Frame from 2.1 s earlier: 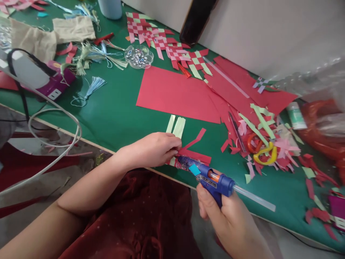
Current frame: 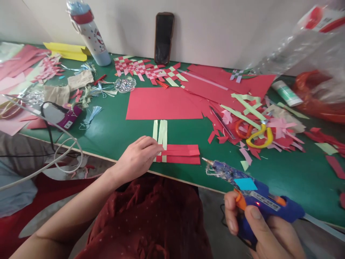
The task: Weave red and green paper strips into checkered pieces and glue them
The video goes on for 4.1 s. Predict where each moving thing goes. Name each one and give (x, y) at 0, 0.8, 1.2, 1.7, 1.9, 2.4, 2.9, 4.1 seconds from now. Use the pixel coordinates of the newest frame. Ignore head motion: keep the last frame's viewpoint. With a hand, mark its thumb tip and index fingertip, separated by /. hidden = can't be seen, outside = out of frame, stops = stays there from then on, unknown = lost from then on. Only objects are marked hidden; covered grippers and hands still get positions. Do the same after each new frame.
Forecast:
blue hot glue gun: (257, 197) (248, 193) (246, 194) (264, 205) (261, 204) (265, 207) (242, 199) (213, 186)
left hand: (156, 152)/(163, 152) (162, 163)/(167, 153) (162, 166)/(166, 156) (173, 161)/(171, 161) (170, 157)/(170, 158) (188, 154)/(201, 153) (190, 153)/(194, 156) (171, 148)/(174, 151)
right hand: (244, 201)/(231, 207) (237, 197)/(224, 202) (235, 201)/(224, 203) (250, 208)/(236, 210) (252, 209)/(236, 210) (255, 212)/(238, 214) (235, 205)/(223, 207) (207, 195)/(204, 201)

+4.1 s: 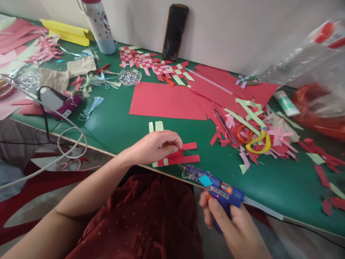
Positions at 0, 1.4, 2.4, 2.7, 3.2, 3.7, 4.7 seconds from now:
blue hot glue gun: (216, 187) (205, 184) (206, 185) (215, 185) (261, 193) (263, 168) (251, 171)
left hand: (176, 147)/(179, 150) (151, 154)/(151, 158) (151, 154)/(150, 158) (151, 154)/(152, 157) (156, 160)/(163, 160) (156, 173)/(165, 164) (154, 181)/(166, 166)
right hand: (209, 196)/(204, 201) (199, 191)/(201, 205) (199, 191)/(198, 179) (207, 191)/(208, 203) (249, 193)/(233, 198) (252, 173)/(273, 156) (175, 173)/(173, 162)

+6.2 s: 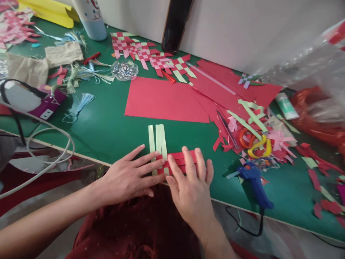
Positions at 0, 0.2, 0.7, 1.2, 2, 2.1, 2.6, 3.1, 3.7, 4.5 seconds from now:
red and green woven paper strip piece: (165, 158) (165, 158) (165, 158) (163, 165) (178, 178) (178, 179) (177, 180) (171, 173) (168, 161) (168, 161)
left hand: (155, 193)/(166, 176) (155, 192)/(167, 176) (156, 191)/(169, 174) (148, 178)/(165, 173) (178, 182)/(174, 155) (178, 181)/(174, 155) (170, 174)/(174, 153) (175, 174)/(175, 150) (171, 151)/(166, 141) (171, 150)/(164, 142)
right hand: (170, 173)/(170, 157) (184, 166)/(185, 152) (168, 154)/(169, 152) (183, 164)/(182, 149) (205, 180)/(190, 166) (205, 178)/(191, 170) (193, 174)/(199, 189) (184, 169)/(182, 176) (206, 157)/(202, 156) (199, 162)/(201, 165)

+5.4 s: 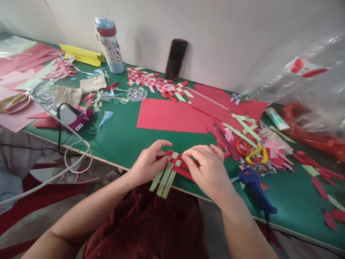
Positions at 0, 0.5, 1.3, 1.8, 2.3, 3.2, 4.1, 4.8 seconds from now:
red and green woven paper strip piece: (176, 168) (179, 169) (178, 172) (171, 148) (177, 153) (168, 157) (171, 158) (176, 164)
left hand: (170, 158)/(171, 147) (170, 166)/(172, 148) (171, 169)/(177, 153) (163, 151)/(164, 147) (167, 160)/(169, 153) (162, 154)/(159, 141) (165, 155)/(159, 142) (169, 162)/(163, 147)
right hand: (185, 154)/(183, 158) (182, 153)/(180, 154) (177, 165)/(175, 144) (187, 173)/(182, 174) (184, 152)/(180, 153) (180, 169)/(184, 162) (190, 175)/(189, 180) (192, 170)/(190, 166)

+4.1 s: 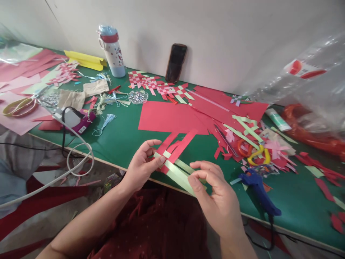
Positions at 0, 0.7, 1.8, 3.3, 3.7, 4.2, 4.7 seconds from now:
blue hot glue gun: (256, 185) (256, 185) hidden (262, 179) (261, 184) (236, 182) (207, 179)
red and green woven paper strip piece: (172, 159) (178, 165) (173, 170) (170, 168) (170, 167) (168, 165) (167, 165)
left hand: (166, 156)/(161, 143) (170, 163)/(164, 148) (163, 167)/(169, 152) (169, 165)/(169, 168) (166, 164)/(169, 168) (163, 165)/(169, 168) (159, 165)/(165, 171)
right hand: (192, 175)/(191, 181) (193, 171)/(191, 167) (186, 175)/(186, 172) (247, 176)/(259, 169) (256, 188)/(264, 176) unknown

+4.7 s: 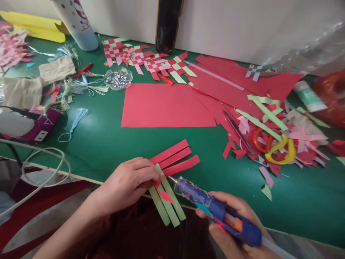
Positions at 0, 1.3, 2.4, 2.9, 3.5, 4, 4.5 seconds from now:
blue hot glue gun: (218, 211) (203, 197) (263, 194) (293, 187) (311, 182) (294, 187) (294, 187)
left hand: (150, 176)/(158, 185) (150, 175)/(155, 184) (155, 174)/(156, 171) (157, 178)/(164, 176) (153, 180)/(163, 178) (150, 195)/(158, 178) (152, 199)/(160, 179)
right hand: (208, 218)/(206, 192) (199, 200)/(204, 185) (247, 195)/(252, 177) unknown

